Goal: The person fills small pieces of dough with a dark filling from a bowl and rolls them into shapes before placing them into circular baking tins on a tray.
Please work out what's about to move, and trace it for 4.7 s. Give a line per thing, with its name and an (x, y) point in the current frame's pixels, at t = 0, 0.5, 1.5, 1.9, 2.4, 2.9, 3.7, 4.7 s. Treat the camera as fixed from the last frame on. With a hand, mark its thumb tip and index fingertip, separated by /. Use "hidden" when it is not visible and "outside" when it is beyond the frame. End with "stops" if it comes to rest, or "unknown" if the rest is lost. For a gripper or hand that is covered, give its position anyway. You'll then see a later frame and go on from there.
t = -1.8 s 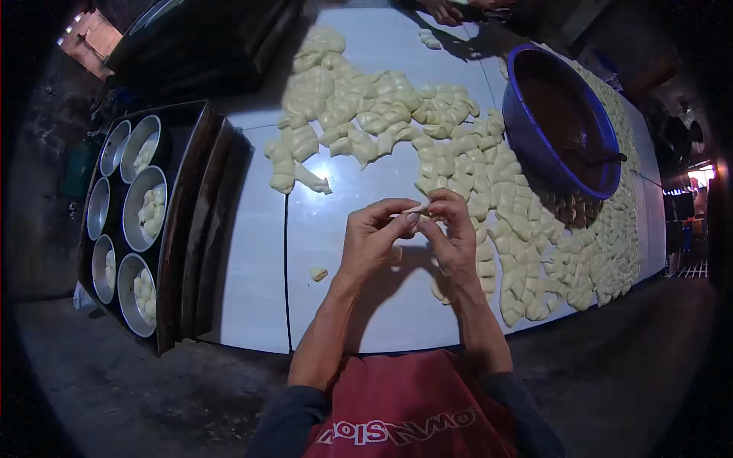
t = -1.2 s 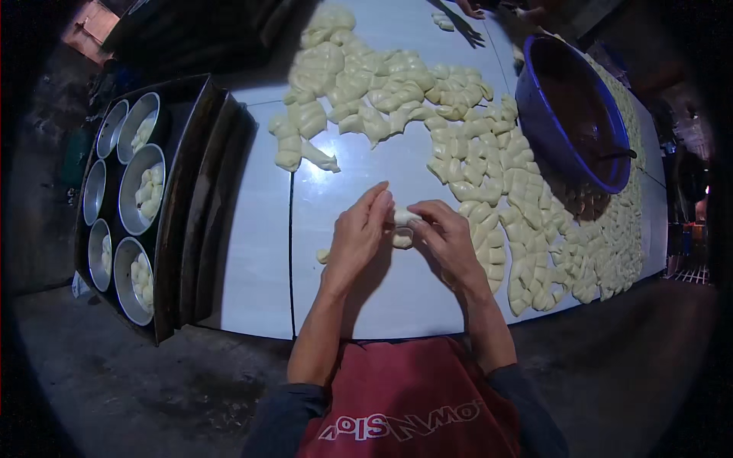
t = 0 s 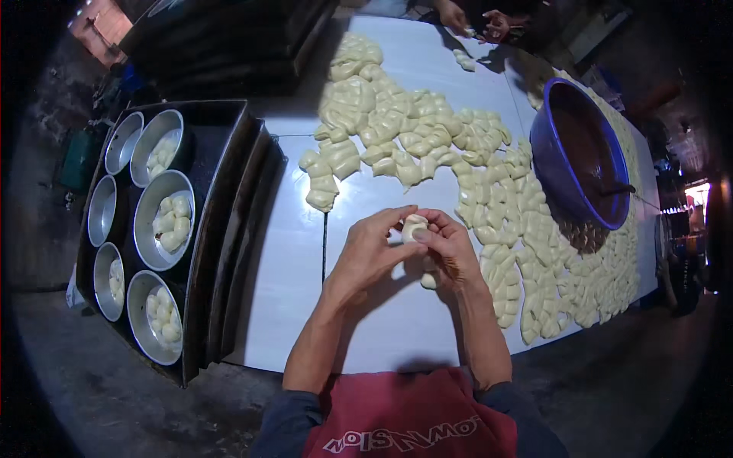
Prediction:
small filled dough piece: (413, 228) (494, 241) (588, 181) (502, 229) (441, 240) (446, 253) (421, 276) hidden
left hand: (422, 247)/(410, 204) (487, 248)/(456, 190) (507, 244)/(504, 236) (468, 220)/(479, 221) (429, 230)/(427, 220) (439, 247)/(439, 235) (401, 252)/(397, 243) (316, 158)/(302, 146)
right hand: (420, 232)/(415, 213) (478, 241)/(480, 227) (585, 164)/(579, 167) (512, 213)/(505, 206) (440, 240)/(439, 231) (440, 261)/(441, 241) (428, 264)/(423, 251) (334, 191)/(331, 175)

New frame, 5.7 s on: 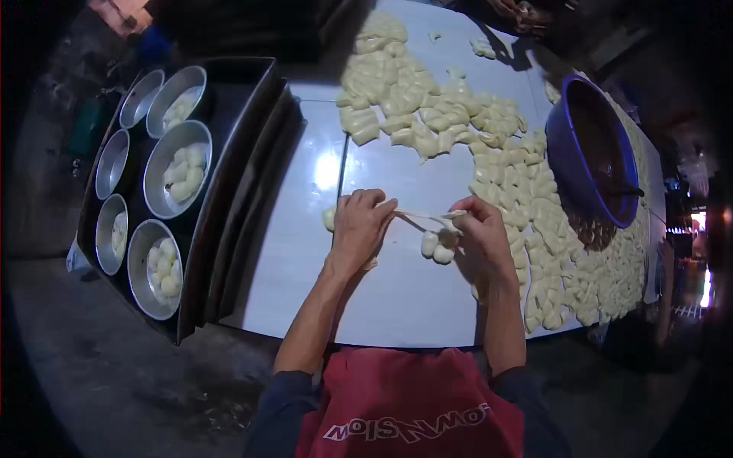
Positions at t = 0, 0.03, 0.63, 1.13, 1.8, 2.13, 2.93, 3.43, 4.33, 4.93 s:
strip of pale dough: (347, 218) (349, 217) (367, 214) (367, 214) (367, 214) (367, 214) (367, 214) (367, 214) (377, 212) (362, 214)
small filled dough piece: (451, 220) (460, 224) (498, 234) (585, 204) (599, 180) (533, 204) (501, 206) (487, 234) (452, 236) hidden
left hand: (395, 213)/(397, 202) (393, 212)/(396, 202) (491, 232)/(478, 193) (571, 240)/(558, 199) (557, 217)/(553, 212) (517, 195)/(519, 197) (500, 205)/(496, 198) (490, 232)/(490, 223) (370, 211)/(368, 187) (370, 218)/(366, 206)
right hand: (456, 218)/(451, 213) (466, 220)/(461, 213) (497, 232)/(499, 225) (599, 196)/(597, 190) (604, 162)/(599, 165) (546, 204)/(545, 191) (496, 223)/(502, 204) (493, 211)/(494, 220) (459, 228)/(461, 211) (374, 209)/(375, 205)

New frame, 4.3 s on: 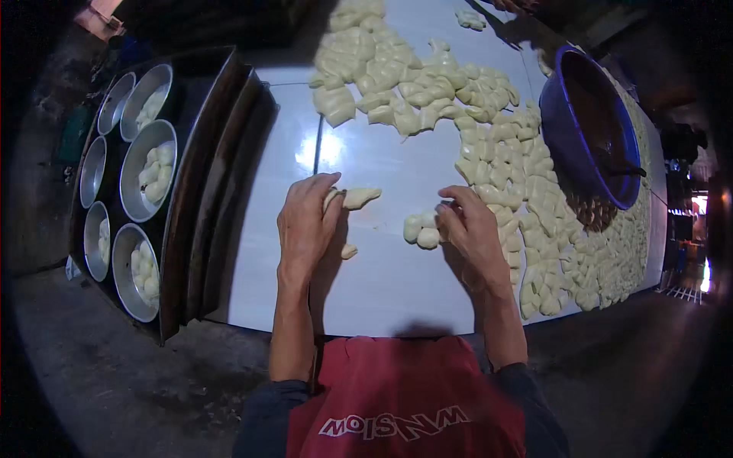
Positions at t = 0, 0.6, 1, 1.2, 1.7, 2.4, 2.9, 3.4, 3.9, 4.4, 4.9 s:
strip of pale dough: (346, 199) (332, 202) (320, 203) stops
small filled dough piece: hidden (352, 196) (435, 201) (431, 203) (524, 207) (536, 179) (543, 161) (454, 162) (443, 166) (428, 190) hidden
left hand: (340, 199)/(336, 173) (342, 205)/(337, 193) (357, 219)/(346, 185) (433, 224)/(421, 179) (545, 224)/(512, 147) (526, 199)/(522, 185) (529, 154)/(539, 162) (453, 169)/(445, 155) (439, 170)/(434, 157) (423, 180)/(427, 175) (314, 209)/(296, 189)
right hand: (439, 210)/(440, 191) (344, 196)/(347, 191) (443, 196)/(436, 182) (441, 200)/(438, 183) (517, 209)/(515, 191) (569, 147)/(567, 148) (562, 139)/(552, 137) (454, 181)/(461, 161) (441, 192)/(446, 167) (434, 178)/(436, 173) (410, 192)/(405, 182)

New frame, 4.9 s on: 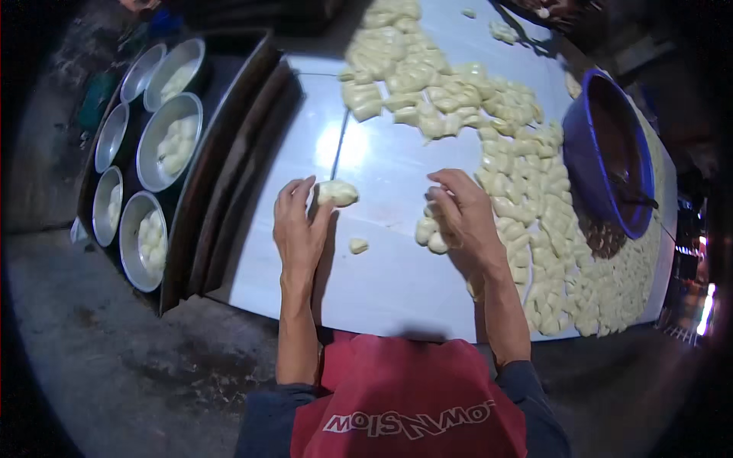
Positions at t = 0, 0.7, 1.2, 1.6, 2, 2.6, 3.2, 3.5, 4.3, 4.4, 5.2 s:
small filled dough piece: hidden (353, 188) (362, 188) (371, 190) (362, 186) (421, 168) (523, 214) (571, 220) (598, 185) (580, 197) (483, 192)
left hand: (332, 200)/(315, 178) (353, 199)/(341, 157) (356, 199)/(350, 178) (347, 195)/(345, 190) (351, 197)/(349, 168) (364, 213)/(341, 162) (535, 214)/(527, 162) (584, 241)/(579, 207) (572, 200)/(569, 201) (567, 190)/(568, 198) (493, 171)/(486, 168)
right hand: (429, 195)/(425, 185) (360, 185)/(350, 179) (355, 184)/(354, 182) (365, 185)/(365, 184) (352, 183)/(352, 188) (433, 166)/(421, 151) (515, 216)/(521, 205) (600, 212)/(596, 204) (612, 168)/(605, 168) (599, 176)/(592, 175) (492, 205)/(492, 182)

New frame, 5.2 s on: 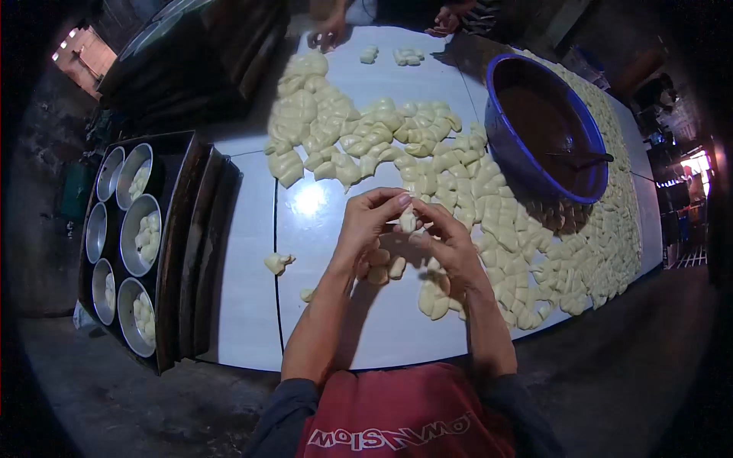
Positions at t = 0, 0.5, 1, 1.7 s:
small filled dough piece: (408, 218) (410, 221) (393, 248) hidden
left hand: (410, 196)/(409, 195) (404, 220)/(411, 216) (373, 224)/(368, 221) (390, 269)/(375, 233)
right hand: (417, 227)/(414, 206) (409, 216)/(414, 212) (405, 242)/(403, 237) (398, 250)/(390, 237)

